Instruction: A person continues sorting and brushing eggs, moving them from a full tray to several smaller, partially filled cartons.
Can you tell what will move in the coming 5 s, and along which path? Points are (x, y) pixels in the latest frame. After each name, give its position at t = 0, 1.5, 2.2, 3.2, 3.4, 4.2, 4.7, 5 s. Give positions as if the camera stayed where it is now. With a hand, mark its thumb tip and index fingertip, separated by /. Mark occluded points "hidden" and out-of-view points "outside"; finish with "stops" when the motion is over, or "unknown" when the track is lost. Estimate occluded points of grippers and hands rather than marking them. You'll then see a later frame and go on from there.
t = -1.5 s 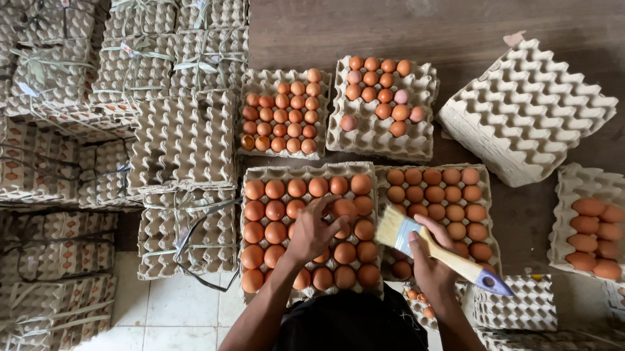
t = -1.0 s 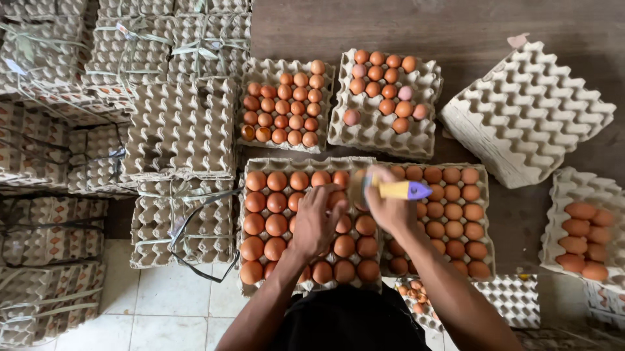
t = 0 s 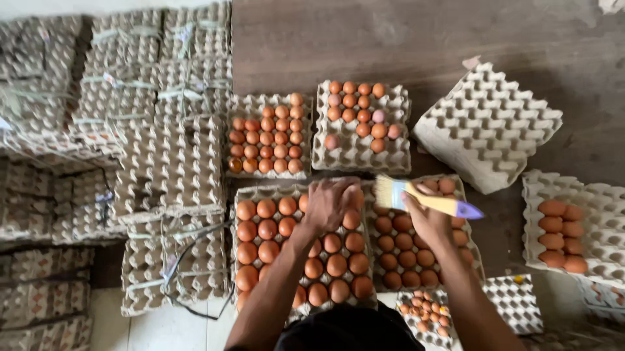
paintbrush with purple-tipped wooden handle: (428, 201) (422, 286) (395, 263) (512, 239) (521, 228) (511, 226) (378, 241) (323, 264)
full cardboard tray of brown eggs: (301, 249) (302, 252) (303, 249) (422, 236) (435, 228) (425, 229) stops
left hand: (355, 196)/(356, 189) (225, 275)/(224, 268) (237, 256)/(241, 252) (376, 247)/(349, 232) (394, 240)/(366, 230) (373, 260)/(368, 242) (275, 289)/(275, 293) (271, 290)/(269, 298)
right hand: (397, 206)/(401, 196) (401, 292)/(388, 275) (377, 270)/(380, 256) (485, 247)/(486, 233) (498, 238)/(498, 225) (497, 236)/(496, 225) (358, 250)/(355, 241) (306, 274)/(303, 262)

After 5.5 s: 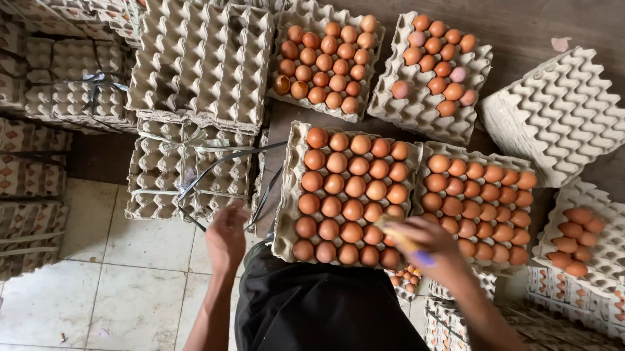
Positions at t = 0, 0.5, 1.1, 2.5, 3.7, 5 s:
paintbrush with purple-tipped wooden handle: (405, 243) (384, 240) (365, 249) (360, 250) (418, 242) (442, 207)
brown egg: (399, 150) (399, 150) (396, 153) (401, 147) (425, 187) (365, 199)
left hand: (245, 220)/(239, 209) (270, 217)/(276, 231) (401, 159)/(406, 149) (412, 138)/(404, 140) (447, 218)/(450, 185) (354, 180)/(373, 192)
right hand: (396, 244)/(386, 227) (374, 240)/(367, 228) (356, 244)/(352, 237) (356, 253)/(346, 234) (387, 234)/(385, 225) (405, 201)/(403, 183)

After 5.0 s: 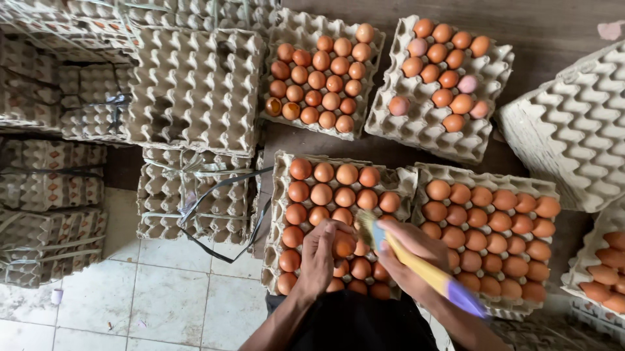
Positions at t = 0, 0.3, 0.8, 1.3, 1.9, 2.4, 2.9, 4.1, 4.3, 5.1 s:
paintbrush with purple-tipped wooden handle: (418, 263) (413, 297) (440, 308) (429, 311) (397, 326) (418, 324) (429, 315) (442, 317) (503, 293) (568, 221)
brown egg: (342, 244) (332, 254) (311, 302) (314, 337) (284, 298) (303, 284) (322, 257) hidden hidden hidden
left hand: (329, 226)/(352, 235) (319, 233)/(343, 244) (291, 269)/(328, 283) (306, 296)/(332, 315) (285, 286)/(303, 290) (292, 276)/(306, 272) (333, 269)/(324, 249) (427, 292)/(427, 283) (517, 281)/(519, 279) (580, 213)/(579, 207)
right hand: (379, 252)/(376, 234) (382, 288)/(376, 265) (429, 314)/(437, 287) (507, 241)/(498, 190) (374, 315)/(369, 293) (390, 306)/(391, 280) (399, 302)/(399, 280) (444, 321)/(433, 306) (491, 304)/(499, 322) (551, 208)/(549, 208)

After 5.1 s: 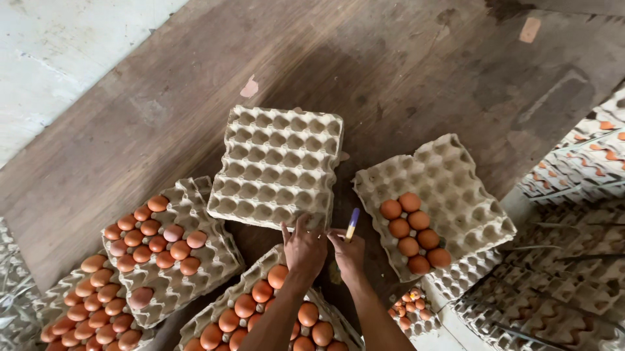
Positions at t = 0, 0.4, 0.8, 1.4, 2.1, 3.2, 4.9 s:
paintbrush with purple-tipped wooden handle: (351, 229) (346, 227) (326, 219) (305, 236) (290, 185) (333, 227) (333, 332)
stack of empty cardboard egg trays: (277, 171) (279, 172) (278, 168) (281, 169) (271, 186) (300, 195) (298, 181)
single empty cardboard egg tray: (277, 164) (279, 166) (277, 160) (276, 163) (265, 158) (289, 182) outside
left hand: (326, 237)/(325, 230) (327, 238)/(324, 238) (312, 236)/(315, 230) (260, 224)/(269, 225) (269, 199)/(244, 212) (246, 211)/(238, 223) outside
right hand: (327, 235)/(329, 235) (327, 238)/(326, 237) (319, 237)/(334, 246) (304, 239)/(289, 224) (293, 211)/(312, 203) (335, 235)/(342, 218) (313, 330)/(296, 314)

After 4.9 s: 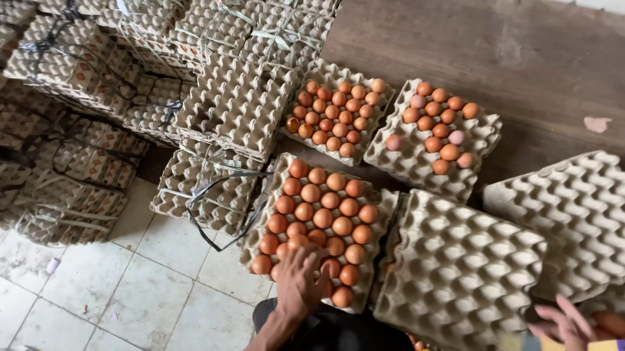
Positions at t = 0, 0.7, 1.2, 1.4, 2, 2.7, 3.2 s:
paintbrush with purple-tipped wooden handle: (586, 345) (334, 287) outside outside (306, 260) (320, 291) (340, 280)
brown egg: hidden hidden (386, 278) (414, 294) stops
left hand: (330, 269)/(330, 259) (285, 233)/(298, 250) (396, 292)/(394, 277) (419, 313)/(419, 291) (243, 254)/(244, 251) (230, 238)/(235, 239) (225, 241)/(231, 243)
right hand: (569, 325)/(535, 296) (305, 264)/(307, 248) (450, 318)/(456, 304) (478, 332)/(484, 320) (299, 261)/(298, 260) (310, 293)/(305, 280) (325, 285)/(324, 295)

